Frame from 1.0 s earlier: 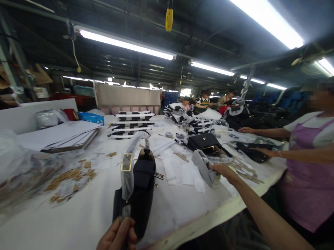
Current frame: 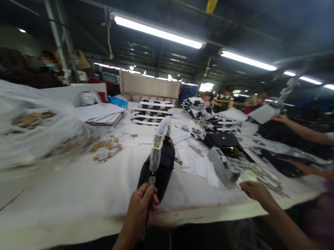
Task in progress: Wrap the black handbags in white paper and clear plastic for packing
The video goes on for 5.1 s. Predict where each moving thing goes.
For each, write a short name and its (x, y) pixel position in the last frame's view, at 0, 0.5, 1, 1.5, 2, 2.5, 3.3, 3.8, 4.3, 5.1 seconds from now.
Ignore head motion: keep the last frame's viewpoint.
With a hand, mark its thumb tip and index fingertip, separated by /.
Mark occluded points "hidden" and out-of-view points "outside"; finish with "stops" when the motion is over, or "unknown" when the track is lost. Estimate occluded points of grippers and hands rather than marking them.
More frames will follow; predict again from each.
left hand: (155, 184)/(156, 192) (154, 188)/(155, 197) (150, 187)/(155, 195) (152, 188)/(156, 198) (153, 188)/(155, 196) (148, 190)/(155, 199) (149, 195)/(152, 202) (150, 192)/(154, 202) (152, 196)/(156, 200) unknown
right hand: (233, 181)/(237, 186) (152, 187)/(157, 193) (149, 183)/(156, 187) (148, 182)/(158, 187) (149, 188)/(154, 188) unknown

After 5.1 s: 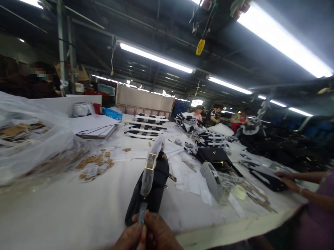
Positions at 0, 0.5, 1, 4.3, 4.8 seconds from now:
black handbag with plastic-wrapped handle: (149, 186) (149, 187) (150, 191) (150, 212) (149, 204)
right hand: (150, 213)/(138, 222) (145, 213)/(138, 222) (158, 214)/(156, 223) (164, 233)/(161, 203) (159, 217)/(158, 199)

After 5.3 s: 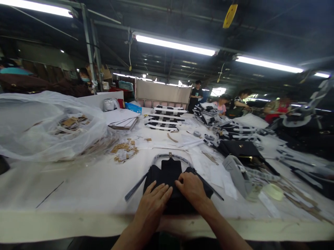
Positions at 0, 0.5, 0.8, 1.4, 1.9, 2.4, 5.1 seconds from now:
black handbag with plastic-wrapped handle: (171, 186) (172, 187) (171, 186) (174, 185) (173, 185) (172, 184) (169, 170)
left hand: (163, 200)/(172, 190) (160, 201)/(172, 190) (159, 200)/(168, 186) (162, 198)/(171, 188) (158, 200)/(171, 189) (161, 218)/(173, 190) (191, 174)/(188, 177)
right hand: (178, 181)/(179, 184) (178, 183)/(179, 185) (176, 192)/(177, 178) (189, 198)/(177, 189) (193, 202)/(175, 188) (180, 199)/(175, 183) (177, 145)/(177, 147)

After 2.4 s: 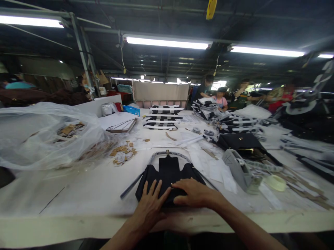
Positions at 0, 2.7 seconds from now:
black handbag with plastic-wrapped handle: (169, 182) (167, 169)
left hand: (161, 215)/(171, 188) (188, 171)/(186, 174)
right hand: (176, 196)/(171, 181) (174, 143)/(174, 145)

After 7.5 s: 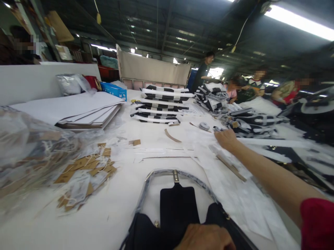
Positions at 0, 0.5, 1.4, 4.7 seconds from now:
black handbag with plastic-wrapped handle: (180, 228) (178, 235) outside outside
long white paper strip: (256, 142) (228, 147) (210, 148) (210, 148)
right hand: (220, 139)/(218, 139) (201, 142)/(201, 137) outside/(213, 240) unknown

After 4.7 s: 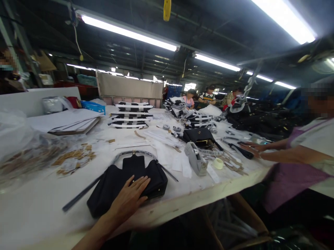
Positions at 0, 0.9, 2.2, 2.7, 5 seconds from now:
white wrapping paper sheet: hidden (218, 166) (131, 176) (131, 175) (129, 172)
left hand: (144, 194)/(151, 181) (131, 194)/(149, 184) (104, 212)/(116, 200) (115, 203)/(121, 191) (130, 184)/(132, 186)

